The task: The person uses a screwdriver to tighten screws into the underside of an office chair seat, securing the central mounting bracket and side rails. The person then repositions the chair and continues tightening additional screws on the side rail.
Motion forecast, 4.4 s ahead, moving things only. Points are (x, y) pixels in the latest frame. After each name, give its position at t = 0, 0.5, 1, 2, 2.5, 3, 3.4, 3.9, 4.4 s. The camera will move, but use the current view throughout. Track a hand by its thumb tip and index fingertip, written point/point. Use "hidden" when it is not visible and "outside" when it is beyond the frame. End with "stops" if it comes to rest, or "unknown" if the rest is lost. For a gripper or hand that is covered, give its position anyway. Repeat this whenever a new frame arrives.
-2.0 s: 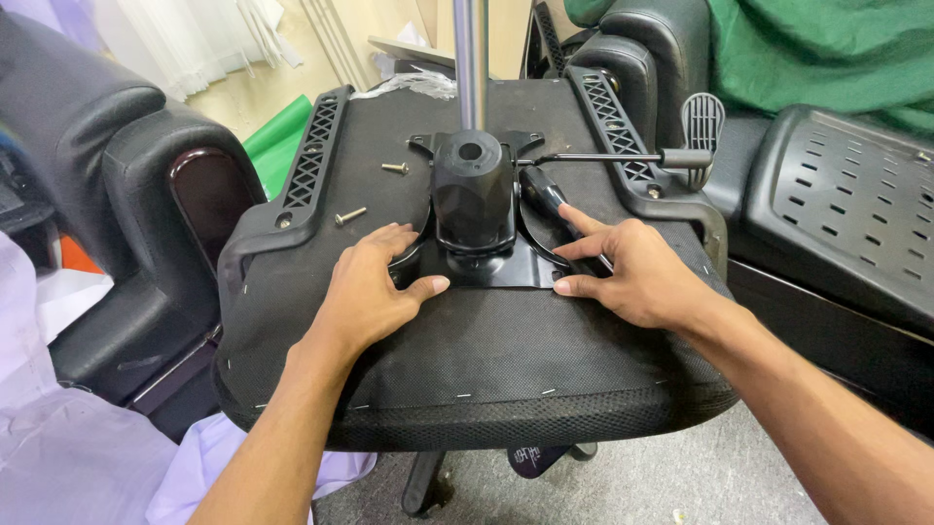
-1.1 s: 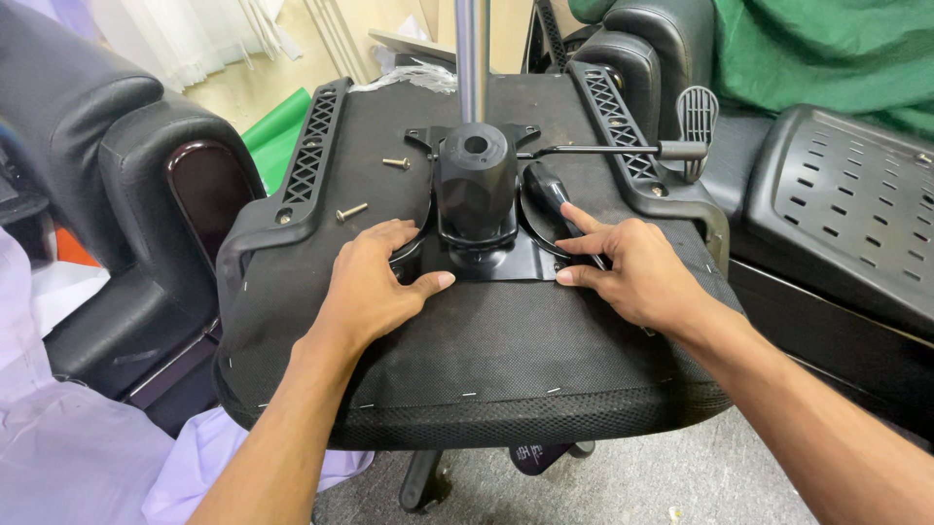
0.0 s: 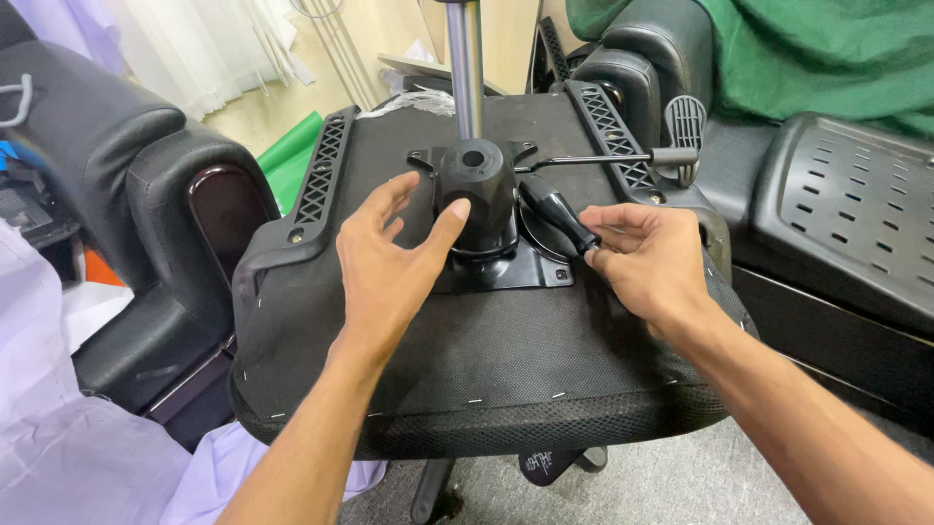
black-handled screwdriver: (572, 229) (551, 154) (456, 155) (348, 214) (354, 206) (410, 216) (521, 228) (404, 217) (320, 206)
silver screw: (358, 230) (358, 230) (358, 230) (370, 227) (371, 218) (468, 180) (535, 244) hidden hidden
silver screw: hidden hidden (597, 229) (586, 250) (605, 233) (550, 230) (564, 261) hidden hidden
left hand: (461, 207)/(413, 175) (529, 170)/(505, 182) (471, 174)/(479, 158) (365, 243)/(350, 244) (364, 226)/(355, 225) (460, 207)/(446, 217) (524, 252)/(514, 246) (448, 216)/(428, 239) (342, 218)/(338, 222)
right hand: (596, 259)/(585, 219) (568, 193)/(582, 150) (569, 222)/(560, 195) (583, 249)/(566, 243) (588, 242)/(563, 228) (564, 193)/(536, 190) (553, 224)/(529, 223) (585, 220)/(572, 196) (545, 243)/(557, 222)

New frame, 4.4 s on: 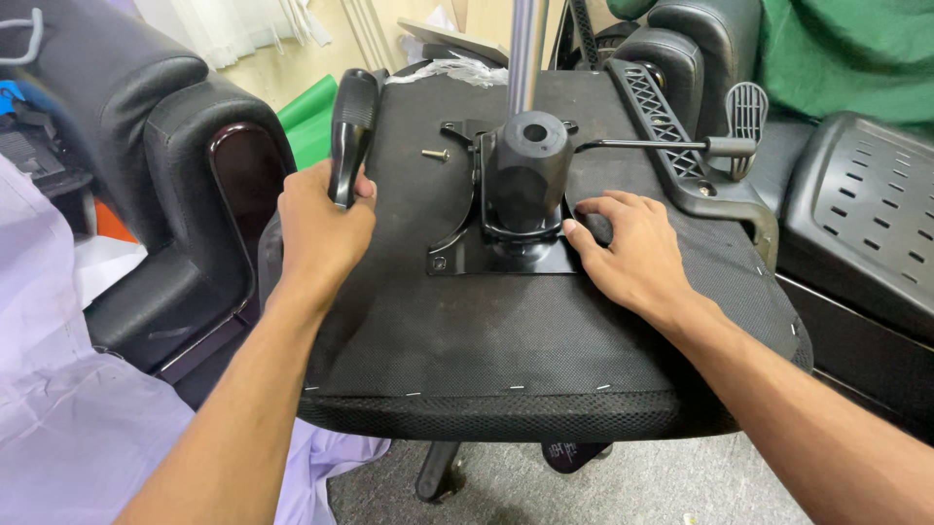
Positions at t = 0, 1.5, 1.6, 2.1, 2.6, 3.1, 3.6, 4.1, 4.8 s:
black-handled screwdriver: (344, 172) (354, 222) (359, 223) (331, 198) (355, 183) (355, 182) (334, 151) (361, 129) (385, 109)
black office chair seat with bracket and rails: (518, 245) (526, 242) (529, 243) (554, 250) (538, 222) (544, 224) (496, 240) (484, 242) (484, 242)
left hand: (366, 187)/(361, 190) (366, 248)/(359, 239) (367, 254)/(364, 245) (338, 229)/(333, 231) (353, 218)/(352, 216) (371, 220)/(351, 225) (380, 161)/(346, 191) (374, 132)/(396, 159) (394, 185)/(408, 135)
right hand: (570, 229)/(584, 208) (575, 222)/(579, 189) (580, 224)/(583, 194) (634, 195)/(626, 180) (624, 205)/(631, 180) (637, 217)/(646, 202) (558, 255)/(571, 266) (535, 237)/(549, 253) (342, 87)/(380, 68)

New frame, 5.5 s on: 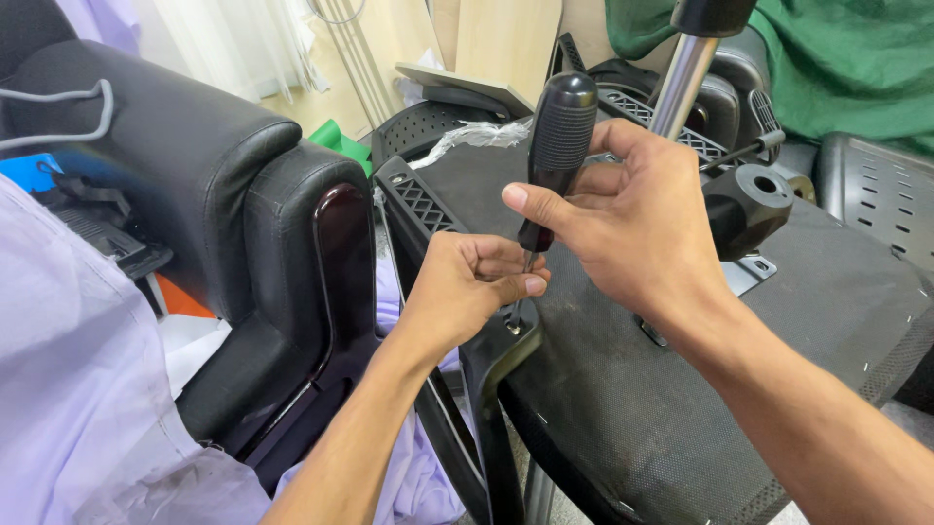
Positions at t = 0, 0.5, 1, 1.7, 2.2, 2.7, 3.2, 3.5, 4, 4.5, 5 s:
black-handled screwdriver: (544, 201) (533, 193) (531, 197) (525, 193) (524, 195) (506, 202) (534, 199) (534, 202) (527, 204) (519, 197) (538, 200)
left hand: (542, 284)/(539, 270) (530, 282)/(534, 267) (534, 283)/(532, 262) (526, 272)/(532, 275) (530, 276)/(528, 261) (523, 270)/(502, 295) (549, 270)/(535, 251) (547, 268)/(532, 267) (527, 276)/(536, 266) (540, 272)/(527, 267) (535, 279)/(542, 274)
right hand: (518, 190)/(547, 161) (505, 230)/(527, 218) (515, 231)/(531, 216) (492, 221)/(513, 231) (515, 238)/(508, 213) (476, 237)/(515, 223) (519, 239)/(507, 184) (525, 243)/(505, 191) (495, 238)/(521, 218) (516, 237)/(488, 179) (509, 230)/(537, 212)

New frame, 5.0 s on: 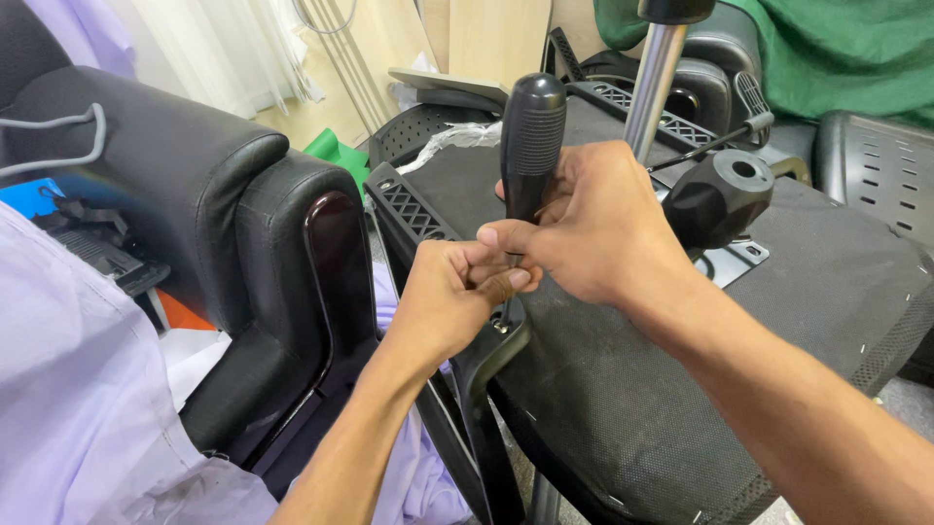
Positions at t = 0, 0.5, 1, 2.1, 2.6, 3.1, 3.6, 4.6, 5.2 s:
black-handled screwdriver: (522, 198) (505, 200) (518, 197) (507, 198) (503, 202) (499, 194) (507, 199) (513, 195) (505, 198)
left hand: (526, 278)/(532, 273) (526, 277)/(518, 265) (527, 277)/(524, 269) (522, 273)/(523, 277) (508, 274)/(499, 283) (522, 271)/(517, 259) (525, 274)/(495, 295) (514, 276)/(520, 279) (519, 266)/(510, 284)
right hand: (493, 231)/(521, 211) (497, 241)/(476, 196) (489, 238)/(506, 205) (480, 239)/(482, 208) (471, 250)/(499, 225) (494, 245)/(469, 204) (463, 232)/(489, 225) (475, 233)/(503, 219) (496, 239)/(476, 194)

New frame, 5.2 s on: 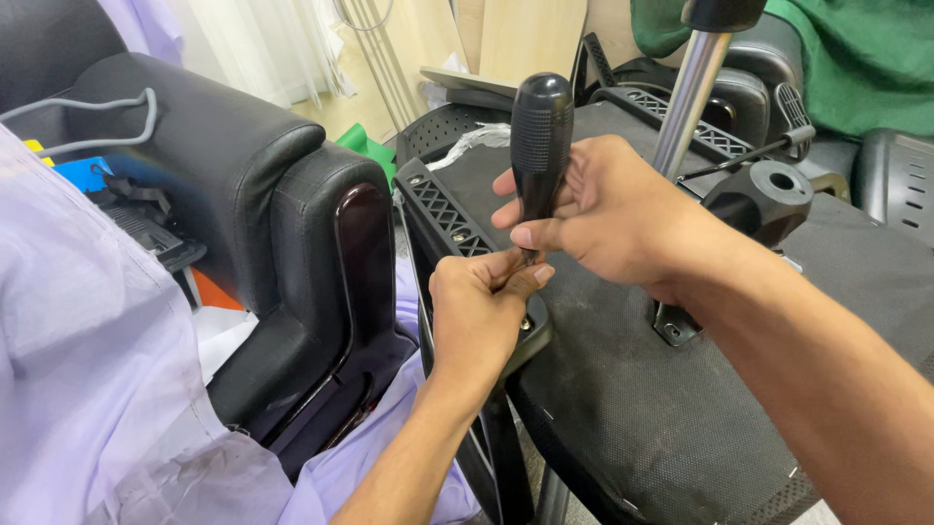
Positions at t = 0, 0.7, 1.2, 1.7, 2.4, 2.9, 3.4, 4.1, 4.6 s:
left hand: (544, 267)/(534, 283) (546, 266)/(542, 282) (549, 269)/(518, 292) (546, 269)/(545, 270) (550, 274)/(548, 286) (559, 269)/(555, 266) (553, 286)/(533, 294) (557, 281)/(547, 261) (552, 277)/(528, 299)
right hand: (524, 237)/(507, 193) (516, 242)/(508, 206) (507, 230)/(517, 216) (522, 234)/(510, 192) (509, 241)/(528, 214) (531, 244)/(515, 202) (511, 233)/(533, 222) (540, 250)/(512, 212) (506, 229)/(525, 204)

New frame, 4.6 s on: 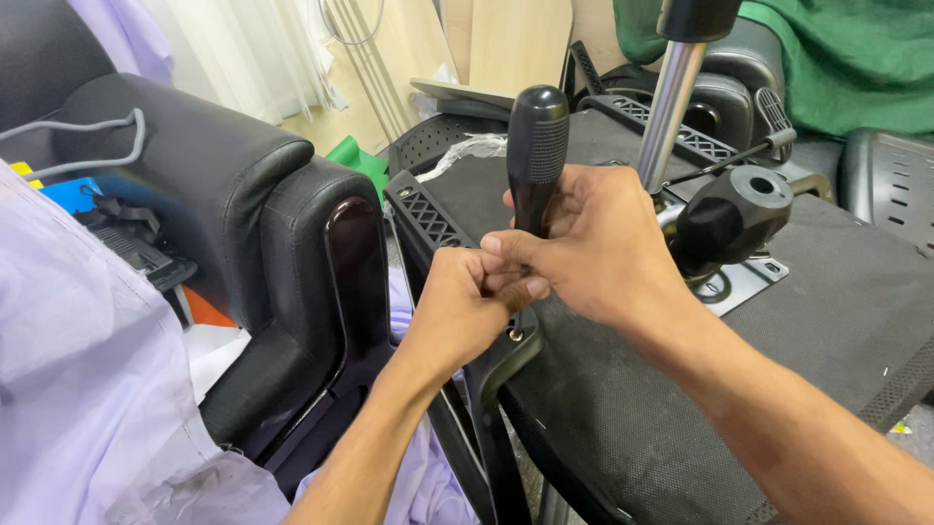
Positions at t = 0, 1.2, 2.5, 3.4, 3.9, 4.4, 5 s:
left hand: (543, 284)/(520, 306) (544, 283)/(541, 280) (535, 273)/(527, 263) (550, 283)/(539, 263) (543, 281)/(542, 278) (543, 283)/(531, 265) (544, 283)/(549, 284)
right hand: (495, 237)/(514, 212) (513, 256)/(498, 211) (504, 227)/(496, 193) (526, 258)/(488, 207) (496, 233)/(505, 214) (521, 242)/(503, 201) (502, 255)/(513, 216)

